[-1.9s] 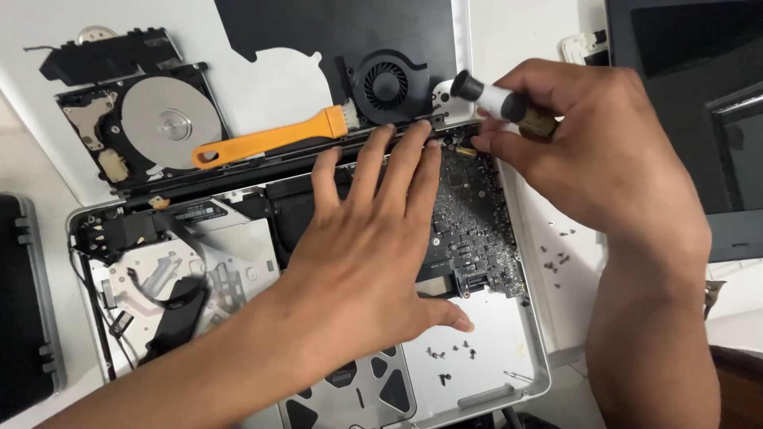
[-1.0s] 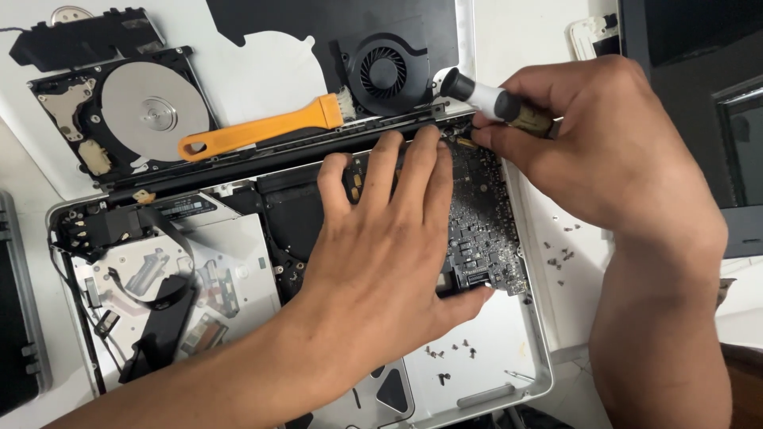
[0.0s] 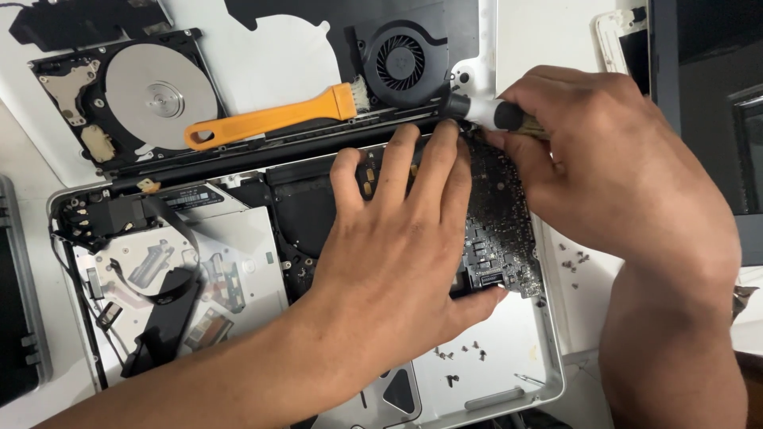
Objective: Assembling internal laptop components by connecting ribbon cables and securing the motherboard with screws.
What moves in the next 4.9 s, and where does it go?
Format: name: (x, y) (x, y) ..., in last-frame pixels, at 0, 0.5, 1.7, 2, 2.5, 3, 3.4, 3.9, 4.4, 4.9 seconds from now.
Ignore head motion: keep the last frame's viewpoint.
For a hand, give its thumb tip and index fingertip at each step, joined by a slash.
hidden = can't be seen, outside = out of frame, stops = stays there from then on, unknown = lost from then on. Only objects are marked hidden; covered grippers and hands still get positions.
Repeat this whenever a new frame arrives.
precision screwdriver with black and white handle: (532, 125) (538, 119) (543, 125) (566, 119) (562, 118) (561, 115) (571, 121) (574, 127) (568, 123) (565, 121)
left hand: (507, 297)/(452, 162) (508, 294)/(452, 161) (511, 297)/(453, 156) (509, 295)/(456, 148) (510, 295)/(455, 149) (509, 297)/(455, 150) (513, 300)/(466, 137) (499, 333)/(467, 140) (493, 307)/(467, 143) (489, 304)/(469, 144)
right hand: (515, 133)/(531, 146) (514, 130)/(530, 138) (504, 130)/(523, 142) (491, 147)/(521, 109) (499, 126)/(512, 98) (508, 120)/(517, 102) (502, 120)/(527, 103) (502, 129)/(523, 111) stops

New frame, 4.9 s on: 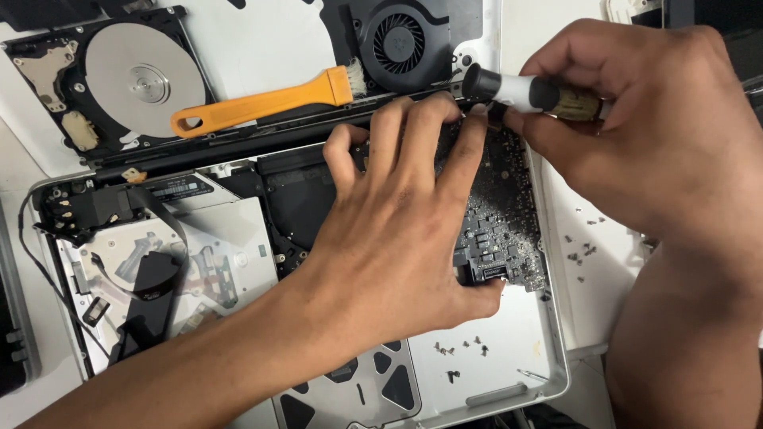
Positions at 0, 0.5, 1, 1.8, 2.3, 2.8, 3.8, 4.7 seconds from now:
precision screwdriver with black and white handle: (576, 102) (574, 103) (575, 100) (574, 97) (585, 89) (586, 108) (570, 52) (537, 60)
left hand: (494, 296)/(474, 128) (498, 295)/(469, 123) (511, 303)/(471, 123) (512, 265)/(460, 152) (513, 235)/(476, 118) (512, 226)/(474, 115) (492, 104)/(497, 114) (474, 100)/(487, 104)
right hand: (508, 111)/(531, 94) (502, 127)/(530, 91) (502, 105)/(533, 90) (508, 102)/(532, 87) (506, 89)/(543, 89) (508, 121)/(560, 136) (554, 61)/(568, 17) (521, 92)/(511, 97)

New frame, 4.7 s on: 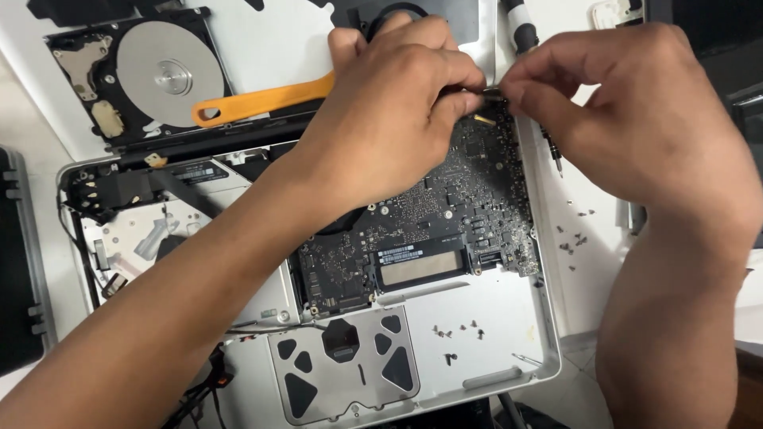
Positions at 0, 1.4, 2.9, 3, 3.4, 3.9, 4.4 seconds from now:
left hand: (472, 95)/(484, 100) (449, 106)/(459, 136) (459, 106)/(465, 124) (457, 106)/(465, 122) (435, 120)/(464, 125) (437, 124)/(468, 117) (435, 124)/(466, 116)
right hand: (515, 89)/(506, 94) (510, 112)/(508, 118) (514, 114)/(510, 122) (515, 112)/(510, 121) (509, 133)/(496, 98) (512, 117)/(506, 113) (518, 112)/(506, 110)

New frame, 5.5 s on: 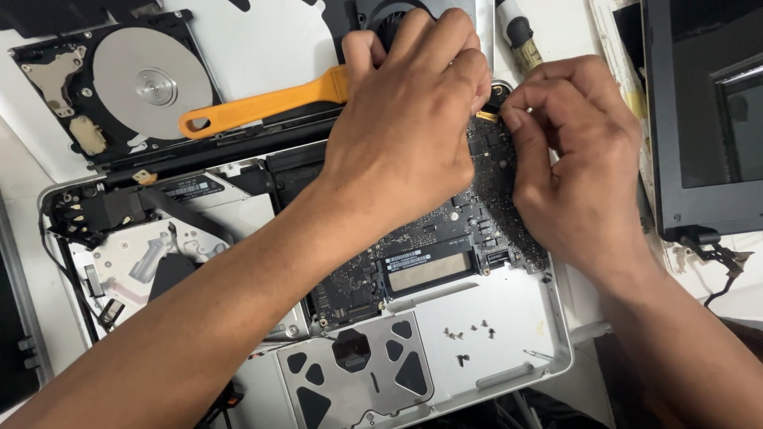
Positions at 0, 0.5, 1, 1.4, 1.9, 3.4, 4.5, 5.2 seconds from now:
left hand: (433, 124)/(466, 112) (451, 121)/(468, 116) (452, 114)/(465, 121) (448, 115)/(468, 119) (460, 116)/(504, 101) (484, 112)/(471, 116) (457, 118)/(470, 117) (454, 119)/(466, 120)
right hand: (523, 109)/(507, 109) (519, 108)/(508, 109) (518, 109)/(503, 108) (514, 109)/(504, 109) (515, 110)/(505, 111) (512, 105)/(505, 107) (516, 102)/(499, 87) (515, 104)/(508, 104)

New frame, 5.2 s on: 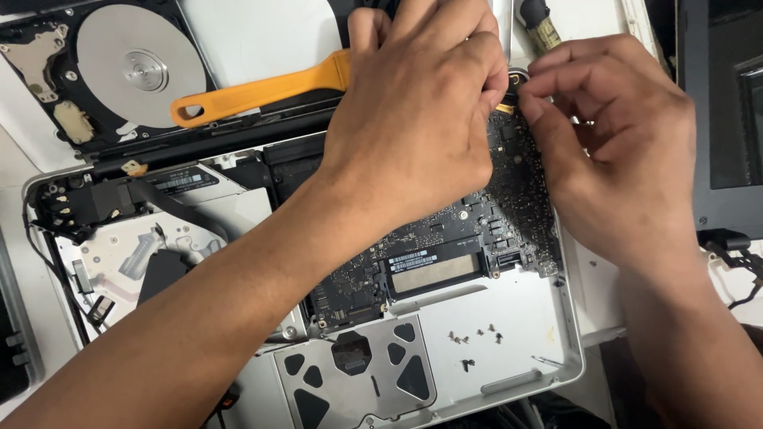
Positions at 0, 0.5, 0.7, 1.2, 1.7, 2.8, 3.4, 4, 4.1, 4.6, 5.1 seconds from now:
left hand: (464, 110)/(478, 112) (462, 104)/(482, 103) (459, 104)/(481, 102) (449, 108)/(474, 118) (445, 112)/(482, 100) (432, 120)/(473, 107) (440, 104)/(472, 111) (440, 110)/(472, 113) (441, 110)/(473, 113) (446, 99)/(474, 112) (437, 137)/(462, 130)
right hand: (531, 96)/(524, 95) (535, 99)/(520, 107) (534, 98)/(520, 106) (534, 97)/(521, 104) (530, 96)/(519, 106) (530, 100)/(521, 113) (532, 98)/(518, 110) (530, 102)/(515, 114) (531, 102)/(514, 114) (536, 105)/(521, 110) (564, 119)/(514, 110)

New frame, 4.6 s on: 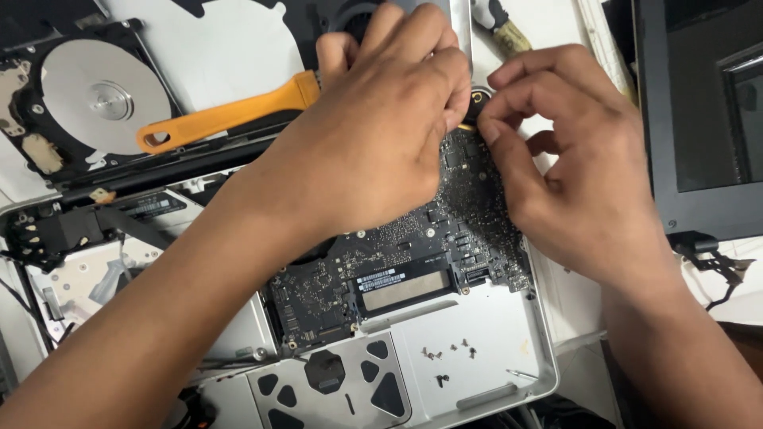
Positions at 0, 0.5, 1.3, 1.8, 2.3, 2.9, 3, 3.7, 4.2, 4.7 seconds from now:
precision screwdriver with black and white handle: (511, 39) (511, 39) (511, 39) (511, 39) (511, 39) (511, 39) (511, 39) (493, 21) outside (669, 151)
black cable with gold connector: (469, 124) (470, 126) (469, 116) (470, 120) (468, 121) hidden hidden hidden hidden (470, 175)
left hand: (413, 120)/(440, 133) (406, 157)/(432, 148) (413, 146)/(418, 136) (420, 138)/(419, 140) (418, 165)/(417, 166) (419, 185)/(415, 184) (427, 181)/(419, 187) (418, 213)/(468, 164) (416, 201)/(457, 158) (337, 293)/(399, 230)
right hand: (502, 124)/(487, 130) (527, 139)/(479, 130) (518, 139)/(471, 117) (513, 156)/(464, 138) (527, 141)/(478, 132) (576, 94)/(537, 80) (574, 82)/(558, 58) (498, 44)/(507, 22) outside (690, 121)/(653, 139)

